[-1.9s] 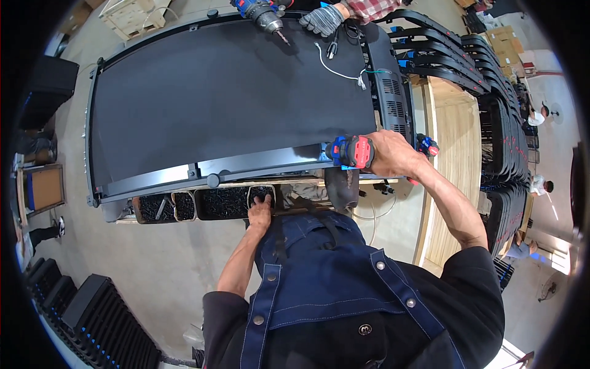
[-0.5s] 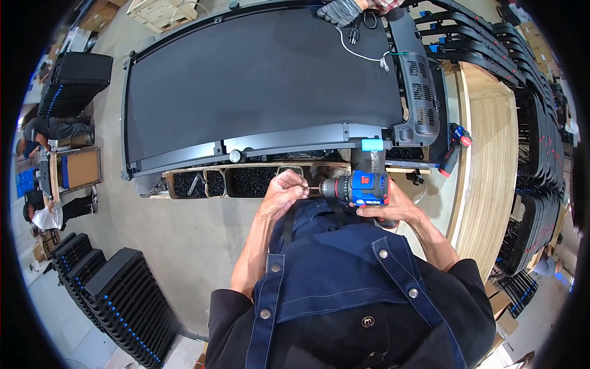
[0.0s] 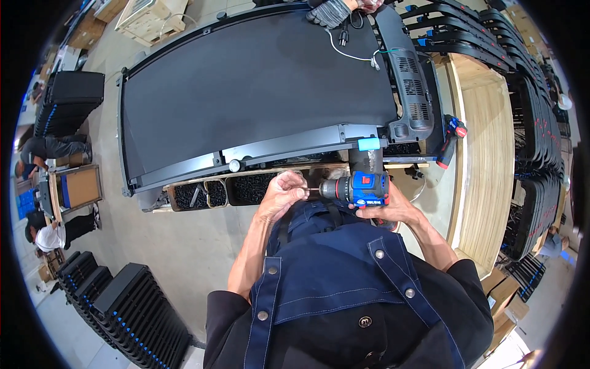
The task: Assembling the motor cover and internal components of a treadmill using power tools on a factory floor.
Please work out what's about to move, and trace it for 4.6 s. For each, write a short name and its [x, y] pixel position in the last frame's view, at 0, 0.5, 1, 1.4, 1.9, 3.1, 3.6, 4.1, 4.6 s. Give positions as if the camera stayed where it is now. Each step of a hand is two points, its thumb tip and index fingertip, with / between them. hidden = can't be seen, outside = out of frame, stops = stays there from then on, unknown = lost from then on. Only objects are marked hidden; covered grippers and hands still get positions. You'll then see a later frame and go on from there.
blue and red cordless drill: [361, 188] [376, 188] [388, 148] [388, 151] [375, 147] [344, 179] [328, 178] [332, 174] [332, 174]
assembled treadmill base with motor cover: [269, 97] [269, 97] [269, 97] [269, 97] [269, 97] [269, 97] [269, 97] [254, 90] [257, 88]
small black screw: [305, 189] [323, 177] hidden hidden hidden hidden hidden hidden hidden
left hand: [303, 193]/[300, 185] [321, 174]/[319, 160] [352, 149]/[366, 154] [352, 144]/[350, 146] [385, 134]/[383, 130] [239, 175]/[250, 164] [243, 174]/[236, 160] [218, 182]/[211, 173] [214, 174]/[212, 171]
right hand: [359, 215]/[354, 191] [367, 214]/[365, 195] [390, 163]/[393, 148] [394, 157]/[388, 140] [394, 158]/[395, 149] [339, 194]/[355, 181] [324, 187]/[331, 171] [267, 96]/[252, 100] [292, 134]/[280, 133]

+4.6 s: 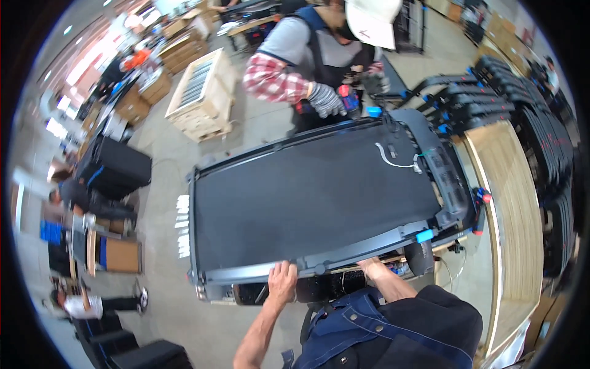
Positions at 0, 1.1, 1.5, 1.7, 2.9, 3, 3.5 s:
assembled treadmill base with motor cover: [323, 198] [150, 321] [141, 325] [124, 306] [119, 336] [120, 341] [126, 355]
left hand: [295, 274]/[293, 272] outside [111, 367]/[97, 346] [106, 326]/[107, 318] [140, 359]/[139, 353] [142, 359]/[141, 355] [146, 368]/[150, 366]
right hand: [357, 237]/[345, 237] [209, 304]/[215, 308] [167, 311]/[175, 316] [140, 298]/[147, 304] [109, 326]/[110, 323] [115, 338]/[116, 337] [121, 347]/[125, 349]

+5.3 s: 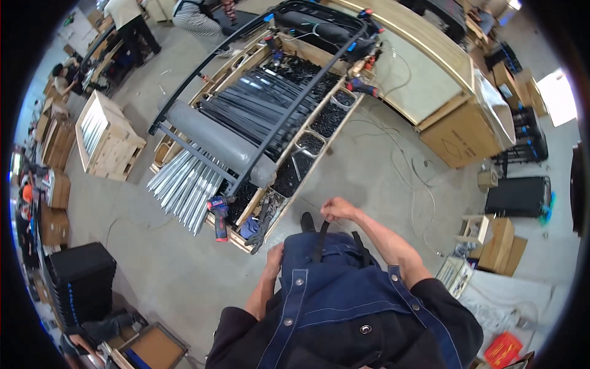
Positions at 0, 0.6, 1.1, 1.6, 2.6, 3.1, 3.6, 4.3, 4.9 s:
long black support bar: hidden hidden [252, 123] [328, 128] [351, 140] [352, 79] [325, 27] [281, 79] [278, 79]
running deck board with black belt: hidden hidden hidden hidden outside outside outside outside [267, 31]
left hand: [285, 247]/[284, 245] [348, 271]/[350, 273] [352, 262]/[355, 263] [296, 154]/[302, 154] [290, 175]/[294, 171] [317, 61]/[308, 65] [285, 50]/[270, 50] [292, 101]/[286, 106] [231, 50]/[236, 52]
right hand: [322, 208]/[323, 209] [259, 137]/[259, 128] [255, 126]/[256, 125] [355, 127]/[349, 128] [392, 116]/[391, 121] [402, 87]/[399, 97] [376, 49]/[363, 47] [283, 75]/[278, 71] [283, 80]/[278, 76]

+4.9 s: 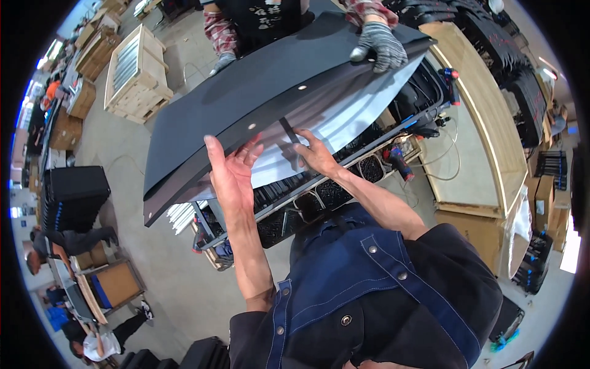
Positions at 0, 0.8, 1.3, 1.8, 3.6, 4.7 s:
running deck board with black belt: [277, 106] [318, 97] [288, 108] [283, 124] stops
black pneumatic screwdriver with air hose: hidden [450, 107] hidden hidden [450, 128] [454, 172]
left hand: [211, 139]/[230, 123] [246, 169]/[253, 164] [252, 190]/[261, 185] [262, 206]/[271, 205] [313, 234]/[308, 242] [270, 221]/[268, 223]
right hand: [296, 143]/[296, 130] [297, 150]/[294, 152] [417, 83]/[413, 92] [420, 102]/[420, 112] [432, 134]/[433, 135] [469, 154]/[458, 140]

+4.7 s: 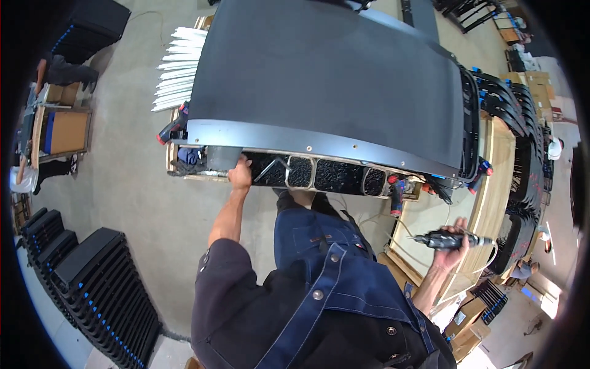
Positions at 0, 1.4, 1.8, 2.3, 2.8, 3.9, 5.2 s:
black pneumatic screwdriver with air hose: [447, 241] [447, 169] [400, 135] [395, 143] [392, 147] stops
L-shaped metal socket wrench: [266, 170] [266, 170] [266, 170] [271, 168] [274, 165] [338, 227] [352, 200]
left hand: [247, 161]/[244, 161] [353, 147]/[362, 146] [291, 150]/[300, 152] [261, 144]/[272, 146] [268, 171]/[264, 165] [343, 205]/[337, 198] [358, 196]/[353, 187]
right hand: [467, 236]/[464, 218] [428, 153]/[437, 131] [360, 146]/[360, 124] [363, 145]/[371, 107] [302, 185]/[303, 182] [359, 197]/[349, 194] [370, 187]/[359, 183]

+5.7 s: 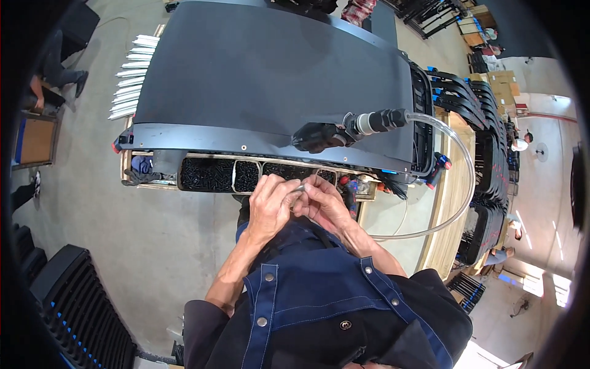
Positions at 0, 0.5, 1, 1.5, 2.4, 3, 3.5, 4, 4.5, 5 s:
black pneumatic screwdriver with air hose: [327, 136] [331, 134] [336, 127] [345, 134] [345, 132] [392, 208] [402, 215] [384, 193] stops
L-shaped metal socket wrench: [296, 191] [286, 191] [279, 182] [284, 178] [245, 171] [222, 176] stops
left hand: [298, 192]/[293, 182] [287, 155]/[289, 160] [288, 142]/[290, 144] [291, 146]/[288, 142] [247, 171]/[245, 164] [278, 151]/[282, 142] [254, 139]/[256, 137] [237, 142]/[243, 138] [251, 163]/[260, 173] [273, 186]/[263, 175]
right hand: [311, 184]/[305, 185] [310, 147]/[315, 109] [305, 141]/[314, 106] [307, 151]/[317, 122] [307, 133]/[320, 107] [413, 189]/[409, 188] [413, 209]/[417, 210] [402, 193]/[403, 195] [374, 207]/[385, 198] [374, 193]/[376, 190]

